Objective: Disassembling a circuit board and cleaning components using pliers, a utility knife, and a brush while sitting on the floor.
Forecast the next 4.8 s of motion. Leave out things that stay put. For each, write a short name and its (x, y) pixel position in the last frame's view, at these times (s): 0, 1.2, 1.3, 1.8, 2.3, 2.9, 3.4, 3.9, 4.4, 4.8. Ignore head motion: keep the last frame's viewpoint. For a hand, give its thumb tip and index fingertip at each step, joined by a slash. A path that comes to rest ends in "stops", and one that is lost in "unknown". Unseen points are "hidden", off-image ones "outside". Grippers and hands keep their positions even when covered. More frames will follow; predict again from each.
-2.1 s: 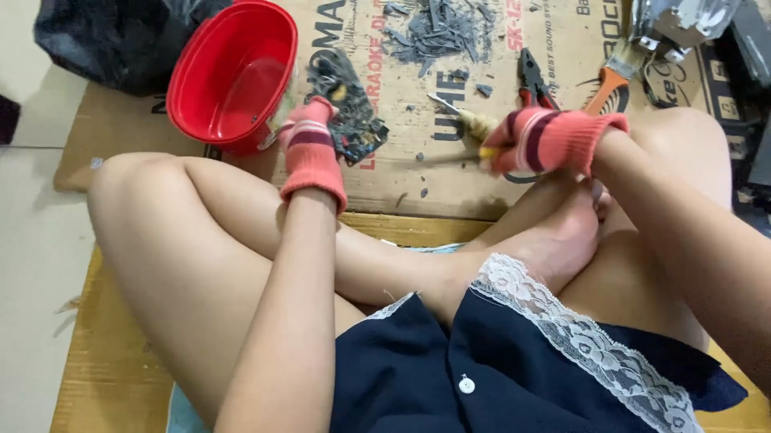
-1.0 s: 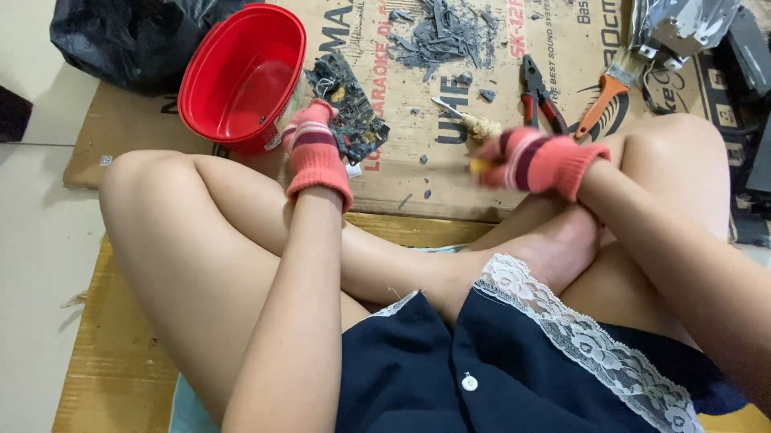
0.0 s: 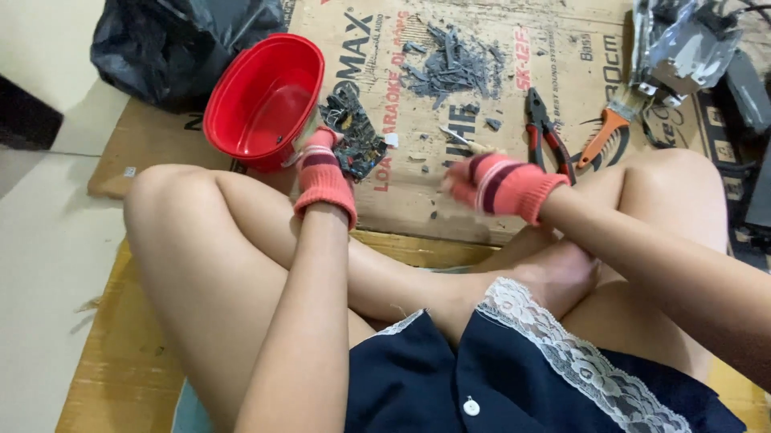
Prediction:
black circuit board: (353, 130) (358, 139) (360, 139) (406, 157) (395, 147) (389, 151) (400, 157) (405, 154) (418, 159) (420, 163)
yellow-handled knife: (441, 183) (471, 177) (470, 200) (467, 140) (427, 152) (419, 158) (423, 167) (426, 161) (435, 159) (438, 163)
left hand: (337, 137)/(339, 153) (339, 142)/(338, 158) (343, 143)/(341, 161) (385, 156)/(390, 166) (410, 148)/(381, 148) (412, 155)/(381, 155) (392, 161)/(390, 155) (405, 161)/(394, 145) (437, 162)/(399, 143) (432, 170)/(400, 151)
right hand: (451, 181)/(443, 184) (496, 184)/(488, 173) (487, 202)/(481, 199) (464, 158)/(463, 131) (442, 168)/(443, 184) (438, 176)/(439, 183) (446, 180)/(437, 190) (444, 175)/(440, 186) (454, 173)/(449, 172) (453, 175)/(452, 169)

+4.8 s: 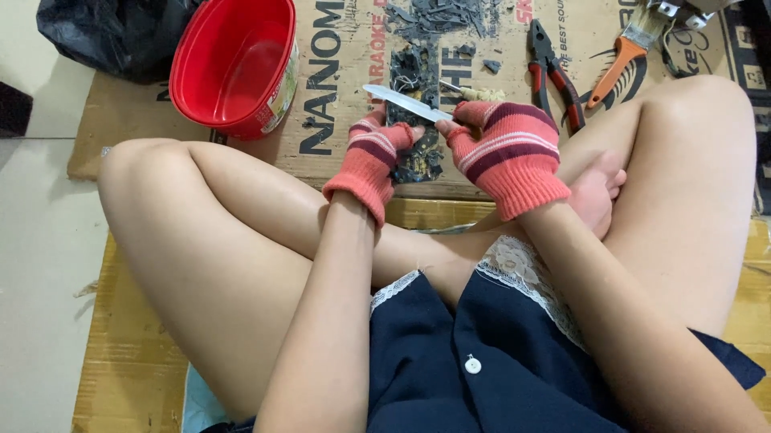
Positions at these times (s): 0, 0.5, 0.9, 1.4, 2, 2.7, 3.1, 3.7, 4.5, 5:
black circuit board: (416, 115) (409, 115) (407, 112) (412, 106) (421, 106) (413, 116) (365, 102) (371, 91) stops
left hand: (429, 123)/(393, 104) (425, 129)/(398, 108) (438, 129)/(399, 102) (416, 131)/(407, 88) (416, 140)/(412, 98) (410, 145)/(392, 98) (366, 135)/(361, 97) (383, 124)/(342, 78) (386, 125)/(349, 76) (386, 138)/(355, 86)
right hand: (451, 127)/(451, 120) (449, 127)/(445, 114) (443, 124)/(446, 88) (453, 121)/(450, 73) (449, 121)/(441, 80) (449, 130)/(445, 58) (459, 127)/(458, 110) (461, 126)/(452, 123) (461, 123)/(453, 132) (464, 127)/(459, 132)

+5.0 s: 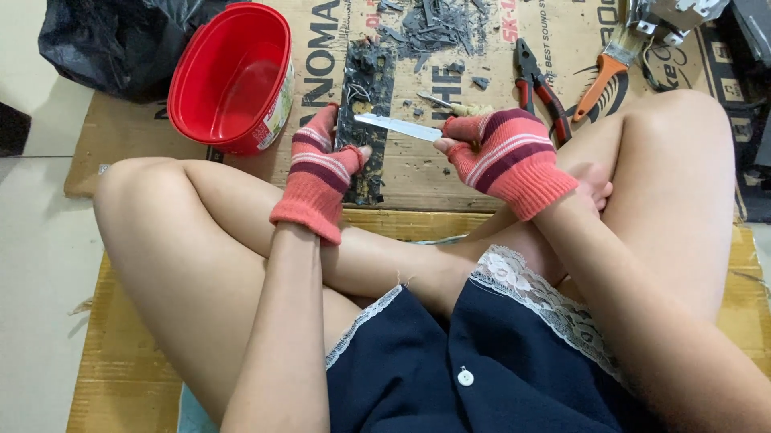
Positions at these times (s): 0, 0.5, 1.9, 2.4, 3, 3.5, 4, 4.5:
black circuit board: (366, 113) (367, 116) (367, 116) (376, 133) (338, 129) (319, 135) (333, 133) (335, 138)
yellow-handled knife: (429, 135) (426, 136) (444, 127) (476, 81) (464, 118) (466, 134) (483, 172) (495, 190)
left hand: (376, 156)/(346, 107) (372, 147)/(338, 107) (383, 149)/(347, 108) (374, 171)/(366, 127) (343, 147)/(324, 117) (326, 151)/(302, 122) (339, 151)/(326, 124) (367, 143)/(323, 132)
right hand: (450, 144)/(446, 149) (446, 151)/(438, 154) (461, 139)/(458, 140) (493, 101)/(498, 95) (480, 116)/(480, 110) (471, 142)/(485, 153) (503, 165)/(495, 164) (502, 180)/(537, 185)

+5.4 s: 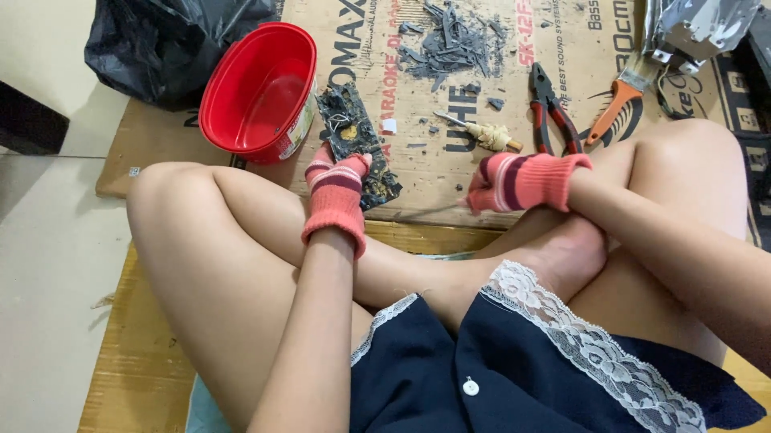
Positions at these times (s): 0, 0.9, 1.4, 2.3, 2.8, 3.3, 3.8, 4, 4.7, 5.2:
black circuit board: (357, 141) (358, 143) (360, 146) (358, 145) (333, 155) (335, 157) (341, 157) (332, 153) (336, 159) (379, 155)
yellow-handled knife: (460, 204) (461, 144) (501, 135) (436, 233) (419, 231) (412, 234) (405, 236) (422, 164) (424, 157) (493, 171)
cloth-wrapped screwdriver: (485, 133) (485, 133) (487, 125) (515, 121) stops
left hand: (361, 160)/(352, 133) (362, 160)/(353, 135) (364, 165)/(357, 142) (363, 156)/(345, 147) (343, 173)/(340, 149) (336, 177)/(329, 148) (339, 176)/(330, 140) (334, 173)/(327, 144) (357, 150)/(324, 149) (400, 177)/(366, 144)
right hand: (477, 198)/(475, 200) (474, 147)/(477, 170) (511, 143)/(520, 162) (459, 225)/(461, 235) (443, 215)/(445, 217) (427, 199)/(438, 216) (422, 235)/(433, 244) (432, 185)/(443, 197) (441, 180)/(442, 185) (512, 178)/(507, 185)

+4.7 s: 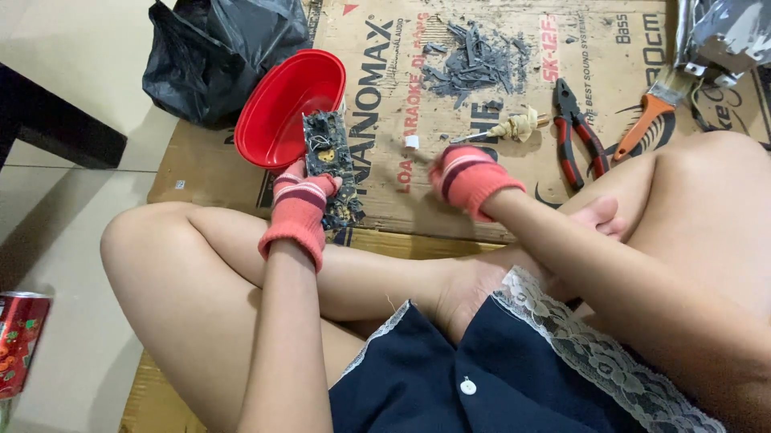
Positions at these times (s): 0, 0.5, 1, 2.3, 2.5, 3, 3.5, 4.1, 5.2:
black circuit board: (330, 164) (374, 159) (385, 159) (396, 173) (396, 172) (390, 153) (392, 145) (377, 137) (368, 141)
yellow-handled knife: (422, 160) (488, 175) (462, 112) (452, 156) (456, 155) (473, 128) (474, 121) (455, 127) (402, 170)
left hand: (347, 155)/(321, 153) (393, 180)/(363, 148) (390, 189)/(376, 152) (402, 190)/(384, 163) (401, 195)/(386, 163) (403, 187)/(383, 144) (397, 192)/(390, 140) (390, 185)/(374, 127) (388, 176)/(369, 133)
right hand: (438, 183)/(441, 187) (508, 180)/(505, 187) (487, 125)/(472, 126) (473, 165)/(490, 181) (476, 163)/(494, 180) (486, 148)/(491, 144) (503, 148)/(479, 141) (465, 132)/(448, 139) (423, 186)/(437, 210)

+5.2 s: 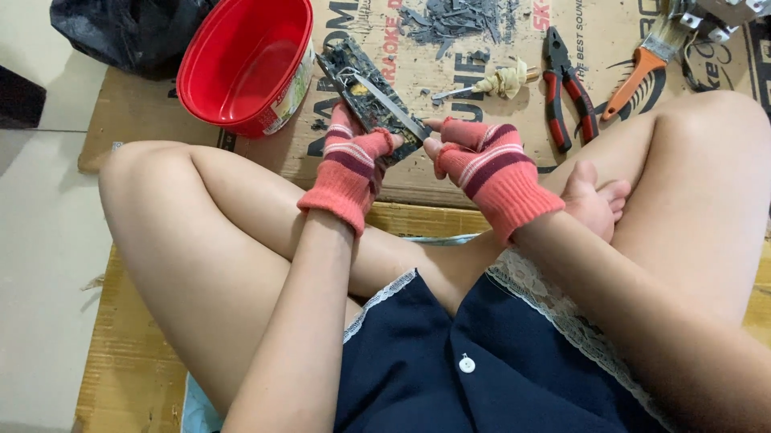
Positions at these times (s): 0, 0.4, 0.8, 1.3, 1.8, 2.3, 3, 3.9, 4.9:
black circuit board: (367, 99) (370, 88) (374, 93) (367, 102) (367, 99) (369, 103) (375, 101) (365, 74) (324, 106)
yellow-handled knife: (417, 130) (469, 123) (434, 114) (470, 85) (453, 124) stops
red and black pliers: (564, 84) (564, 84) (564, 84) (564, 84) (561, 65) (559, 64) (557, 48) (452, 225) (458, 147)
left hand: (390, 139)/(368, 90) (392, 143)/(362, 78) (398, 139)/(375, 85) (401, 133)/(364, 97) (401, 127)/(365, 100) (400, 121)/(370, 102) (383, 122)/(366, 94) (376, 106)/(354, 75) (337, 121)/(318, 91)
right hand: (431, 150)/(446, 177) (444, 126)/(440, 128) (432, 135)/(434, 135) (472, 130)/(469, 106) (527, 103)/(533, 105) (536, 94)/(550, 103) (573, 74)/(539, 32) (482, 229)/(437, 257) (486, 199)/(499, 177)

